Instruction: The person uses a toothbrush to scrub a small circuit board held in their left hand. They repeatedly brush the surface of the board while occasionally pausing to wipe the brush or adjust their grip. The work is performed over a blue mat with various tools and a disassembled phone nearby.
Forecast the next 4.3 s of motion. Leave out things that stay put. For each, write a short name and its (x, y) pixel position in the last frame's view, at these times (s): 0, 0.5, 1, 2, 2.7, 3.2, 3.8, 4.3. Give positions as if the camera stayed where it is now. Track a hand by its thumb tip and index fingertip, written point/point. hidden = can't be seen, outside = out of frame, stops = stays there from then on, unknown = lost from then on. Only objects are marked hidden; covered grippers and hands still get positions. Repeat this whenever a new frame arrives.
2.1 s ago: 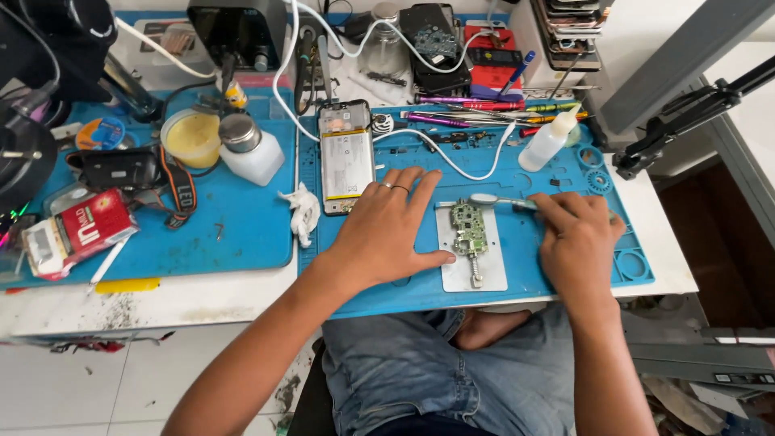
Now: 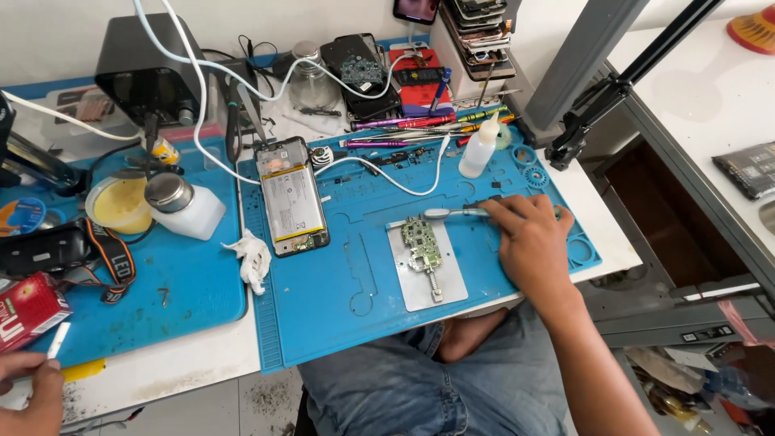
light blue toothbrush: (472, 212) (463, 222) (456, 229) (455, 255) (564, 256) (499, 313) (495, 251) (446, 250)
green circuit board in metal holder: (425, 257) (425, 257) (425, 257) (427, 255) (427, 256) (419, 241) (411, 226) (390, 231)
right hand: (501, 228)/(476, 208) (501, 241)/(474, 217) (494, 240)/(467, 227) (499, 256)/(468, 246) (550, 278)/(556, 259) (470, 334)/(476, 302) (450, 262)/(441, 251) (440, 300)/(454, 255)

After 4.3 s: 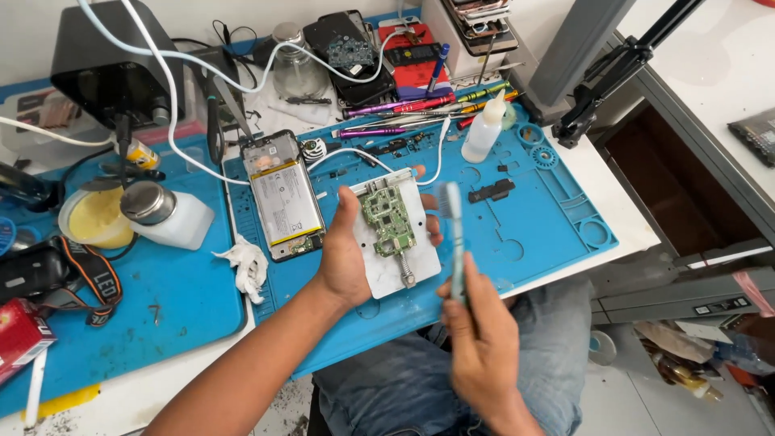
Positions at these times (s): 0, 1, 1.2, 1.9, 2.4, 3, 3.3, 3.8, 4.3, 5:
light blue toothbrush: (458, 248) (404, 257) (428, 240) (487, 234) (469, 173) (410, 270) (429, 248) (423, 253) (421, 254) (418, 258)
green circuit board in metal holder: (395, 230) (381, 230) (381, 232) (384, 211) (400, 222) (376, 223) (379, 228) (384, 227) (384, 233) (384, 238)
left hand: (342, 192)/(423, 171) (363, 197)/(397, 168) (367, 205)/(404, 170) (363, 219)/(371, 158) (315, 187)/(414, 160) (349, 218)/(400, 156) (335, 210)/(402, 163) (344, 211)/(396, 176) (344, 219)/(401, 189) (346, 217)/(391, 197)
right hand: (454, 302)/(467, 253) (416, 295)/(417, 258) (435, 289)/(442, 252) (445, 276)/(468, 240) (450, 221)/(452, 192) (433, 317)/(437, 269) (431, 305)/(441, 261) (428, 310)/(433, 272) stops

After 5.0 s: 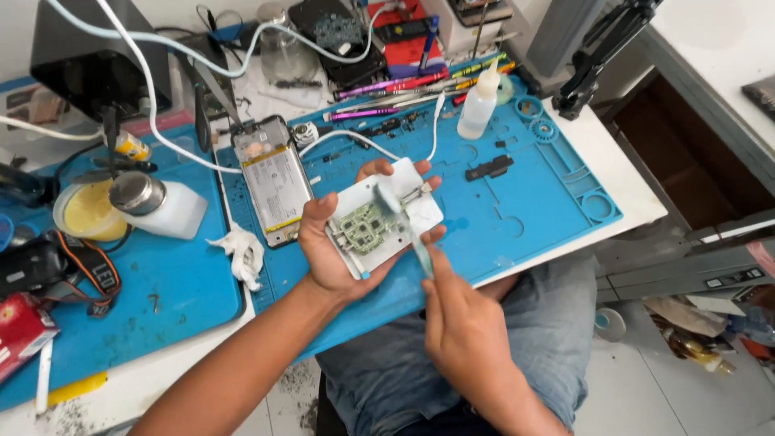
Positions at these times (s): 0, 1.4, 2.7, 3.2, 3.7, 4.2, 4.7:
light blue toothbrush: (414, 239) (417, 258) (421, 230) (407, 247) (396, 264) (388, 257) (402, 281)
left hand: (333, 197)/(381, 175) (344, 198)/(390, 179) (338, 198)/(391, 168) (338, 200)/(391, 171) (335, 198)/(385, 170) (311, 178)/(395, 169) (310, 176)/(389, 165)
right hand: (427, 291)/(431, 251) (426, 309)/(433, 267) (432, 282)/(439, 243) (420, 297)/(428, 256) (410, 316)/(415, 272) (405, 312)/(411, 266) (417, 328)/(421, 285)

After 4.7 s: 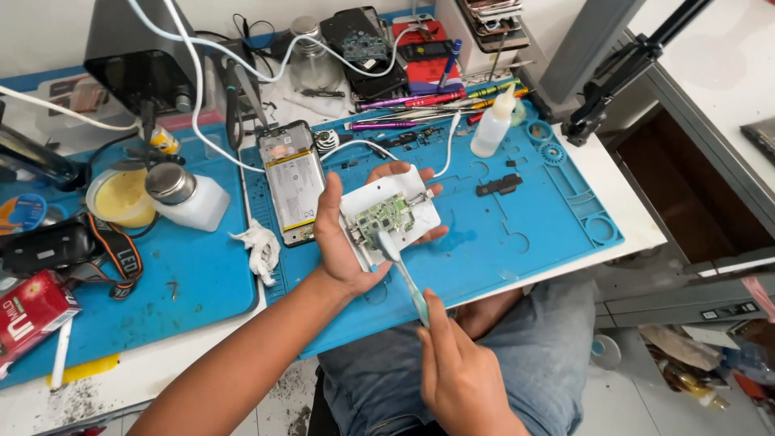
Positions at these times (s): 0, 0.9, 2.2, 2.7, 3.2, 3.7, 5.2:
light blue toothbrush: (411, 285) (401, 258) (405, 283) (427, 256) (436, 252) (442, 253) (433, 267)
green circuit board in metal holder: (387, 216) (396, 225) (383, 211) (390, 218) (395, 223) stops
left hand: (337, 176)/(409, 173) (345, 183)/(419, 179) (331, 176)/(400, 172) (342, 180)/(408, 177) (347, 193)/(409, 180) (357, 204)/(418, 187) (351, 196)/(414, 182)
right hand: (421, 331)/(428, 290) (413, 312)/(420, 272) (416, 328)/(424, 286) (435, 301)/(444, 260) (435, 309)/(442, 270) (438, 310)/(446, 269) (437, 322)/(443, 281)

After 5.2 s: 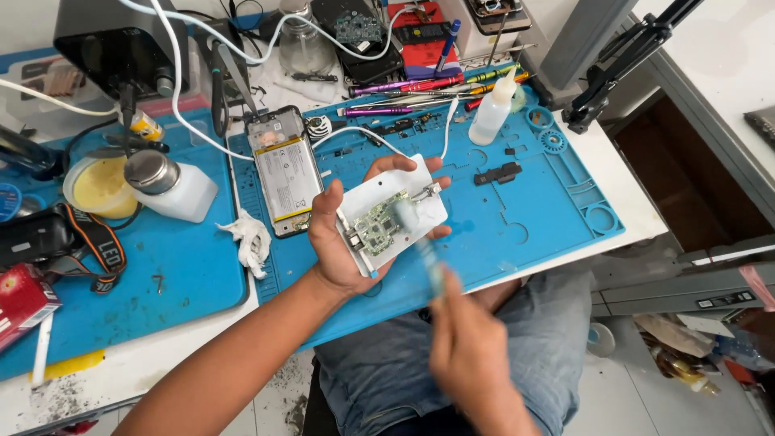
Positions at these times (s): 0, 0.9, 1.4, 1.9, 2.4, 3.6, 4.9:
light blue toothbrush: (429, 258) (396, 278) (408, 270) (427, 252) (435, 244) (415, 263) (408, 270)
left hand: (341, 184)/(409, 170) (337, 178)/(406, 168) (336, 179)/(405, 167) (340, 181)/(409, 170) (340, 182)/(408, 171) (355, 194)/(419, 177) (352, 192)/(422, 176)
right hand: (433, 315)/(439, 272) (419, 324)/(431, 281) (424, 318)/(434, 276) (434, 305)/(444, 267) (434, 303)/(443, 262) (427, 315)/(434, 274) (425, 316)/(433, 272)

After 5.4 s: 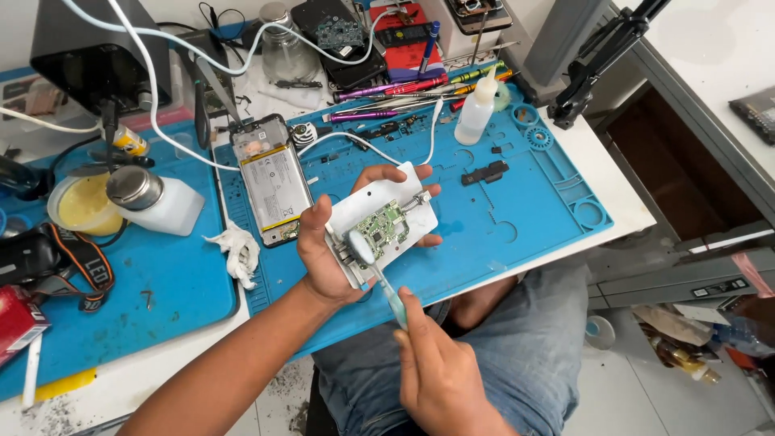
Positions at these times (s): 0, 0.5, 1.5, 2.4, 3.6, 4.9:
light blue toothbrush: (389, 291) (390, 286) (414, 263) (375, 302) (425, 251) (419, 252)
left hand: (329, 204)/(399, 185) (325, 201)/(397, 182) (321, 195)/(394, 178) (315, 193)/(389, 178) (319, 195)/(392, 179) (335, 204)/(403, 187)
right hand: (411, 331)/(420, 288) (413, 329)/(424, 286) (423, 314)/(432, 274) (401, 337)/(410, 295) (423, 308)/(432, 266) (421, 309)/(426, 267)

